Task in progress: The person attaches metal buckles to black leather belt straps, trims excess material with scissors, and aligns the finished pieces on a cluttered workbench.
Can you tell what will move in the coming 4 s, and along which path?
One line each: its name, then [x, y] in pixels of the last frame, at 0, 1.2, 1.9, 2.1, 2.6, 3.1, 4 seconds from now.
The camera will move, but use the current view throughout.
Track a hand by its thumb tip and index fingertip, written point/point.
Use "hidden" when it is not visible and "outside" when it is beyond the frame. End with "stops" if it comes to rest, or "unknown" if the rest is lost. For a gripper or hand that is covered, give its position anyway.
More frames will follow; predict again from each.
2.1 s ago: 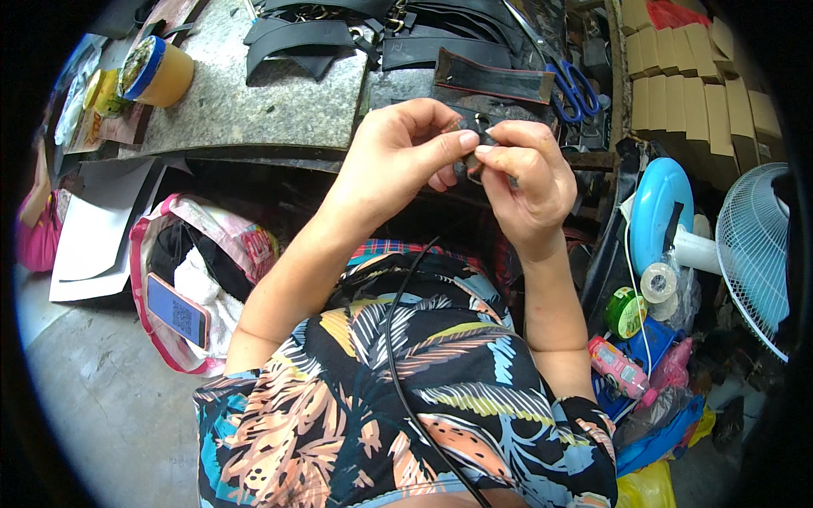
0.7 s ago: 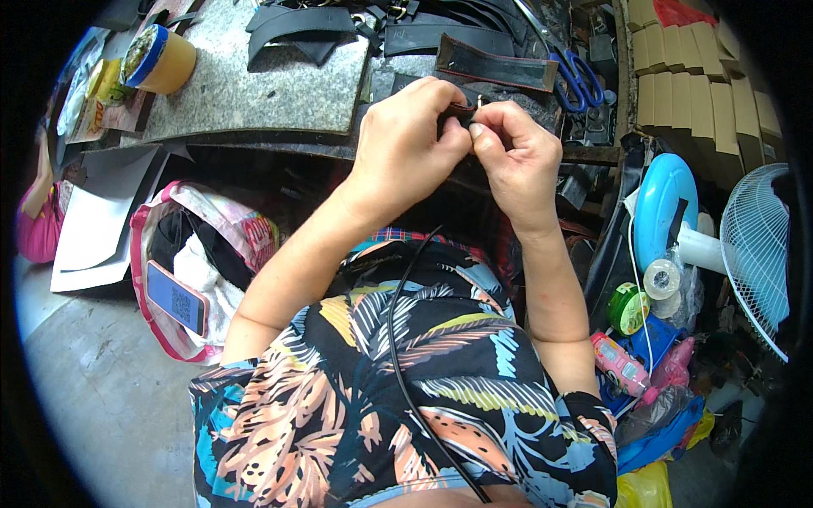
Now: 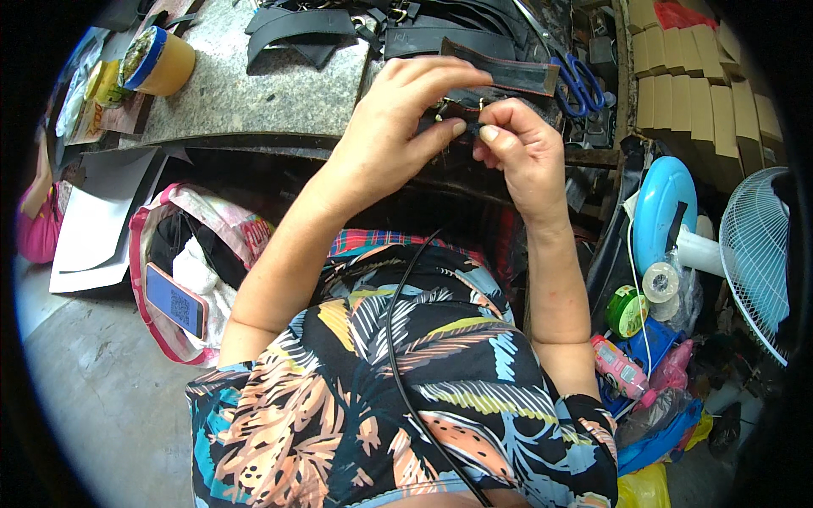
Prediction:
black leather strap with gold buckle: [462, 113] [472, 139] [475, 134] [479, 139] [485, 132] [472, 137] [443, 132]
left hand: [461, 119]/[466, 88] [443, 145]/[463, 125] [453, 133]/[468, 117] [454, 147]/[465, 134] [455, 125]/[473, 101] [442, 124]/[456, 95] [385, 159]/[395, 136]
right hand: [482, 127]/[475, 126] [479, 127]/[468, 130] [477, 122]/[467, 116] [483, 113]/[470, 121] [514, 122]/[485, 126] [532, 129]/[515, 130] [474, 149]/[479, 131]

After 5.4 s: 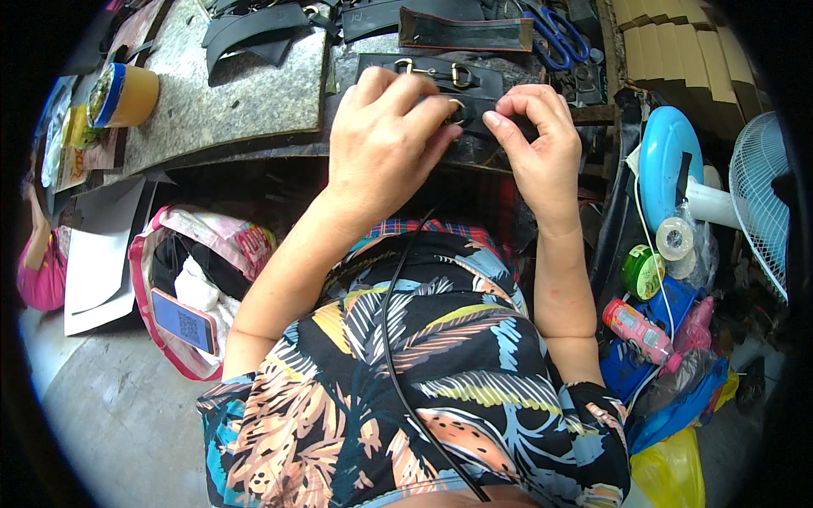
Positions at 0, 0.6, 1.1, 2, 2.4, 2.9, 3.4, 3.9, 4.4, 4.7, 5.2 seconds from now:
black leather strap with gold buckle: [467, 116] [467, 116] [449, 125] [441, 120] stops
left hand: [448, 132]/[450, 105] [461, 135]/[462, 104] [429, 141]/[430, 95] [407, 141]/[418, 118] [394, 94]/[405, 58] [379, 98]/[395, 71] [396, 111]/[419, 81] [414, 139]/[428, 102] [405, 105]/[426, 76] [415, 106]/[432, 83] [396, 120]/[405, 83]
right hand: [485, 118]/[499, 111] [473, 120]/[480, 110] [489, 123]/[499, 107] [496, 118]/[498, 110] [480, 103]/[477, 74] [484, 100]/[480, 79] [484, 100]/[481, 78] [482, 100]/[479, 78] [483, 99]/[481, 72] [481, 100]/[477, 74] [485, 96]/[484, 68]

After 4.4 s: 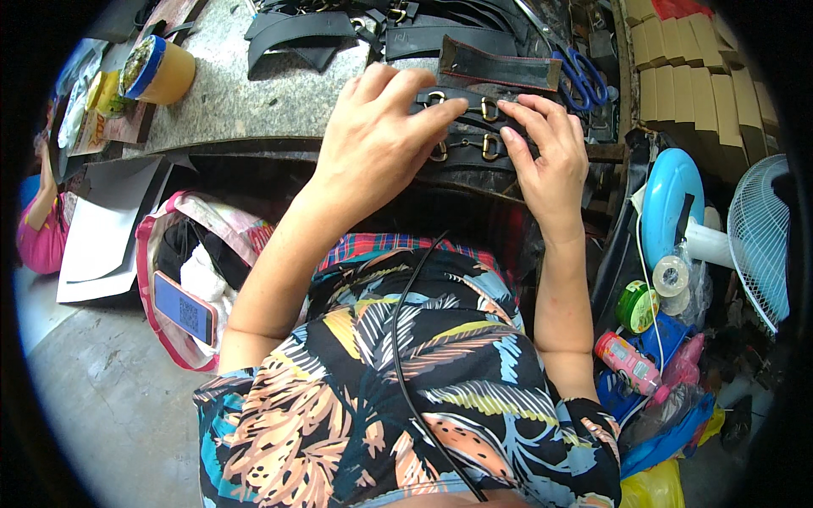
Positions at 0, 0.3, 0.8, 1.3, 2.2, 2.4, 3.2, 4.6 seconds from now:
black leather strap with gold buckle: [464, 147] [464, 147] [464, 147] [464, 147] [491, 160] [339, 59] [216, 51] [210, 66]
black leather strap with gold buckle: [465, 105] [467, 107] [463, 107] [474, 113] [483, 149] [329, 53] [213, 48] [207, 61]
black leather strap with brown-edged underside: [499, 66] [499, 66] [499, 66] [499, 66] [499, 66] [499, 66] [499, 66] [474, 115]
left hand: [434, 129]/[457, 104] [442, 130]/[461, 111] [424, 142]/[438, 109] [410, 106]/[414, 74] [438, 164]/[456, 126] [289, 110]/[297, 68] [227, 72]/[199, 69] [434, 111]/[437, 78]
right hand: [505, 132]/[507, 106] [503, 132]/[503, 107] [507, 129]/[510, 102] [533, 117]/[536, 103] [507, 162]/[514, 140] [465, 116]/[459, 75] [489, 129]/[484, 108] [513, 118]/[518, 94]

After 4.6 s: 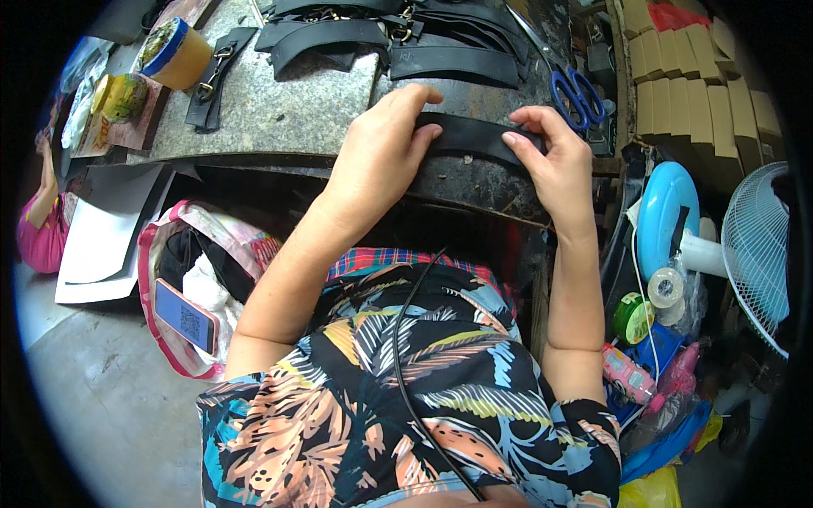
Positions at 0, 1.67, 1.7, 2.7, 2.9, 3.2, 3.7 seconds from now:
gold horsebit buckle with leather tabs: hidden hidden hidden [457, 67] [459, 71] [474, 79] [487, 62]
left hand: [433, 129]/[437, 97] [440, 175]/[460, 146] [440, 176]/[460, 146] [432, 161]/[457, 132] [434, 159]/[453, 131] [436, 155]/[452, 130] [453, 47]/[457, 36]
right hand: [510, 136]/[515, 112] [470, 91]/[467, 71] [456, 76]/[458, 56] [483, 47]/[483, 34] [470, 67]/[479, 58] [505, 78]/[506, 64] [514, 69]/[513, 56]

